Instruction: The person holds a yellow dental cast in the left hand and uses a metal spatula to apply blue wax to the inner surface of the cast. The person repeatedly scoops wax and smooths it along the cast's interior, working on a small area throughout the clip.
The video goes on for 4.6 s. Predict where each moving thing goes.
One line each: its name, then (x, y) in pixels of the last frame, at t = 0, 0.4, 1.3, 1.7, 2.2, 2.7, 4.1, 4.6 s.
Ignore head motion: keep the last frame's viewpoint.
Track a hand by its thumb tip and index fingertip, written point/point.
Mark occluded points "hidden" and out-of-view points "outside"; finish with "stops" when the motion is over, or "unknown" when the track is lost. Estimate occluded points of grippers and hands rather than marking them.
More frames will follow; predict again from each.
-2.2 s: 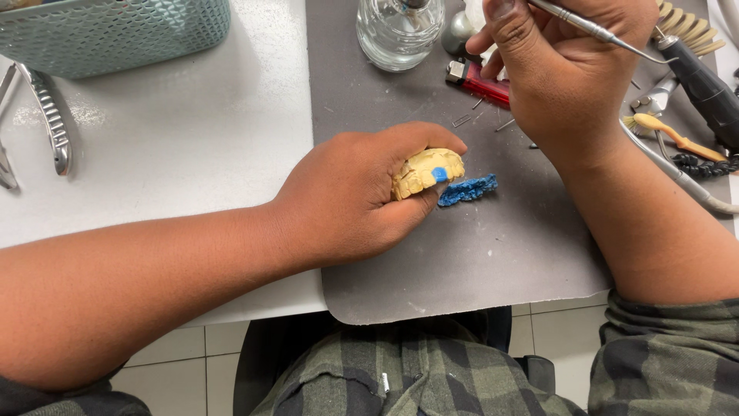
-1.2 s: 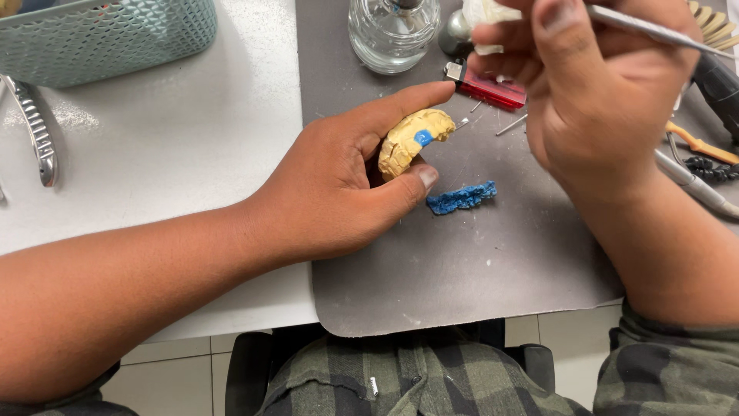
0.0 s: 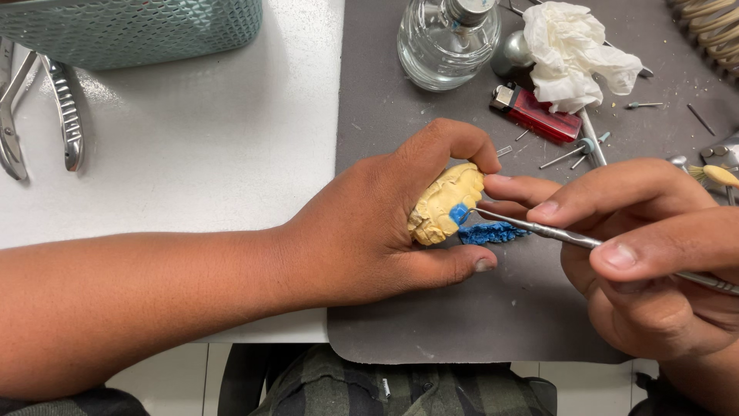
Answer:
metal wax spatula: (618, 251) (618, 255) (615, 262) (613, 265) (615, 249) (617, 248) (625, 236) (716, 128)
left hand: (487, 270)/(484, 165) (485, 271)/(481, 168) (484, 271)/(483, 170) (483, 270)/(482, 171) (484, 271)/(482, 171) (485, 273)/(482, 170) (487, 265)/(485, 170) (448, 256)/(488, 176)
right hand: (633, 271)/(609, 253) (626, 281)/(595, 258) (622, 298)/(585, 267) (614, 297)/(585, 274) (644, 302)/(582, 258) (621, 271)/(589, 243) (657, 260)/(623, 236) (725, 135)/(671, 109)

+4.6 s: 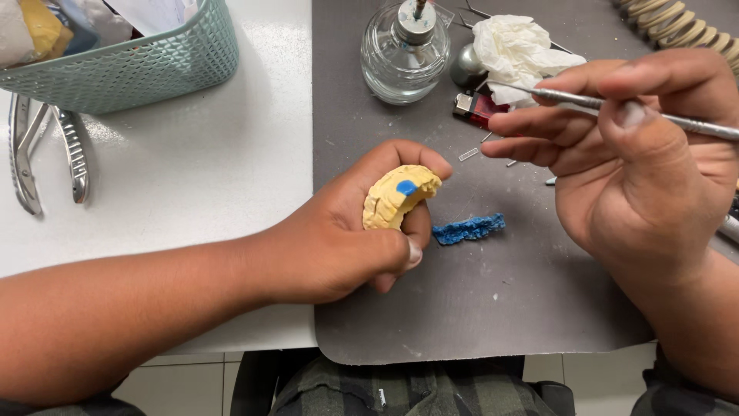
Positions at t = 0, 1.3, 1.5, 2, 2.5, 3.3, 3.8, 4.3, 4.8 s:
yellow dental cast: (398, 194) (438, 230) (437, 229) (437, 249) (428, 233) (441, 288) (443, 277) (415, 242) (411, 223)
metal wax spatula: (624, 112) (690, 135) (727, 219) (714, 245) (593, 228) (642, 217) hidden hidden hidden
left hand: (408, 249)/(442, 174) (453, 261)/(463, 234) (448, 262)/(461, 241) (432, 264)/(437, 241) (432, 248)/(438, 226) (441, 303)/(447, 281) (437, 288)/(449, 271) (407, 253)/(424, 224) (408, 257)/(433, 199)
right hand: (631, 117)/(586, 99) (591, 129)/(612, 118) (627, 215)/(624, 180) (635, 249)/(639, 249) (521, 276)/(523, 264) (569, 235)/(567, 235) (523, 96)/(508, 95) (502, 97)/(483, 103) (539, 128)/(518, 144)

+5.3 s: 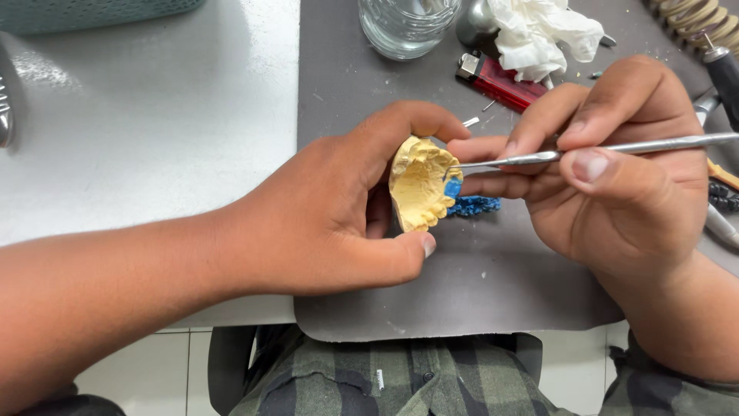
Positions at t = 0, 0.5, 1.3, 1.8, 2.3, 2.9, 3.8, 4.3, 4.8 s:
yellow dental cast: (423, 184) (422, 192) (421, 200) (422, 202) (420, 202) (416, 189) (408, 166) (405, 168) (394, 182)
metal wax spatula: (606, 150) (606, 161) (605, 171) (602, 177) (596, 182) (623, 153) (588, 133) (613, 126) (697, 29)
left hand: (420, 243)/(456, 138) (424, 253)/(450, 156) (422, 262)/(446, 167) (422, 263)/(444, 170) (420, 262)/(443, 172) (418, 249)/(443, 154) (415, 227)/(433, 134) (412, 230)/(431, 139) (400, 244)/(420, 151)
right hand: (586, 150)/(588, 137) (591, 159)/(591, 149) (583, 171)/(589, 157) (578, 177)/(583, 163) (572, 182)/(573, 163) (603, 148)/(608, 130) (501, 171)/(508, 168) (546, 140)/(555, 134) (571, 22)/(551, 26)

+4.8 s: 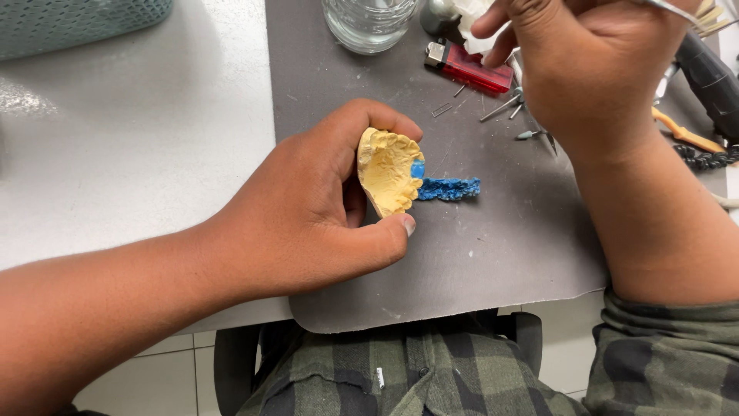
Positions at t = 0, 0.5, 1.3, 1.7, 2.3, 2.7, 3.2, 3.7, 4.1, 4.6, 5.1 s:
yellow dental cast: (389, 171) (391, 174) (393, 147) (397, 155) (397, 159) (397, 159) (399, 160) (399, 161) (398, 160) (396, 156) (394, 151)
metal wax spatula: (656, 2) (592, 2) (569, 114) (562, 123) (563, 156) (563, 160) (564, 163) (564, 165) (563, 167) (602, 131) (585, 120)
left hand: (401, 230)/(411, 140) (396, 234)/(411, 137) (389, 206)/(427, 92) (388, 210)/(429, 104) (387, 215)/(432, 111) (386, 215)/(431, 111) (387, 216)/(431, 112) (386, 218)/(433, 114) (387, 218)/(432, 113) (386, 212)/(430, 109) (389, 206)/(429, 100)
right hand: (541, 5)/(523, 10) outside/(488, 10) (543, 119)/(571, 99) (536, 129)/(560, 108) (534, 160)/(562, 129) (531, 164)/(556, 136) (531, 167)/(553, 143) (528, 167)/(544, 147) (520, 163)/(535, 163) (569, 145)/(546, 147) (503, 151)/(526, 148)

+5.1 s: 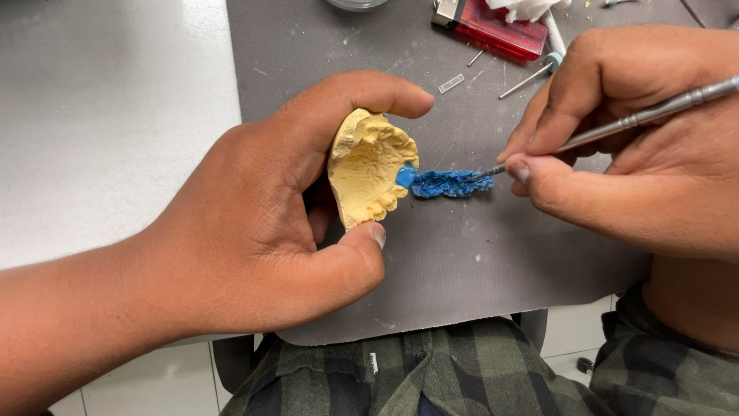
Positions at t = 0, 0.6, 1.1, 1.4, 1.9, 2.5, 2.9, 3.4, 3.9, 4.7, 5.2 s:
yellow dental cast: (371, 166) (373, 164) (382, 180) (383, 179) (380, 192) (375, 185) (369, 164) (371, 136) (362, 123) stops
metal wax spatula: (635, 119) (635, 118) (619, 93) (643, 86) hidden hidden hidden (689, 27) (617, 123) (612, 127) (609, 127)
left hand: (365, 237)/(419, 96) (367, 235)/(421, 97) (364, 256)/(425, 110) (365, 254)/(428, 109) (358, 262)/(429, 128) (358, 254)/(419, 120) (369, 242)/(405, 93) (380, 215)/(410, 52) (378, 198)/(403, 38) (379, 202)/(408, 44) (378, 202)/(406, 45)
right hand: (518, 152)/(549, 152) (521, 154)/(549, 158) (509, 136)/(547, 132) (559, 98)/(582, 89) outside outside outside (690, 22)/(630, 35) (609, 130)/(626, 74) (591, 127)/(601, 75) (580, 124)/(584, 91)

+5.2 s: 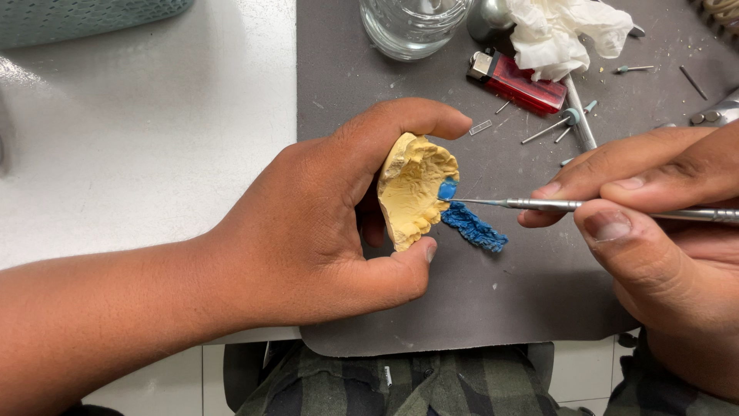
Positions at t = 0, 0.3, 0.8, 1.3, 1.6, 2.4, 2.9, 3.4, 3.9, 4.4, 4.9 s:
yellow dental cast: (416, 190) (416, 191) (415, 193) (415, 193) (415, 193) (397, 170) stops
metal wax spatula: (635, 211) (636, 211) (635, 212) (634, 207) (635, 206) (668, 245) (650, 233) (695, 219) (737, 4) outside outside
left hand: (422, 256)/(460, 125) (423, 256)/(461, 125) (422, 258)/(462, 127) (419, 258)/(461, 127) (417, 258)/(459, 126) (413, 240)/(438, 113) (405, 242)/(435, 115) (407, 244)/(438, 118) (404, 241)/(435, 119) (410, 243)/(438, 124) (408, 240)/(434, 113)
right hand: (608, 205)/(612, 177) (607, 204)/(613, 170) (599, 201)/(605, 178) (603, 195)/(614, 165) (605, 193)/(611, 162) (558, 246)/(582, 228) (543, 237)/(560, 229) (597, 225)/(603, 211) (584, 69)/(570, 54) (557, 16)/(540, 13) (581, 6)/outside

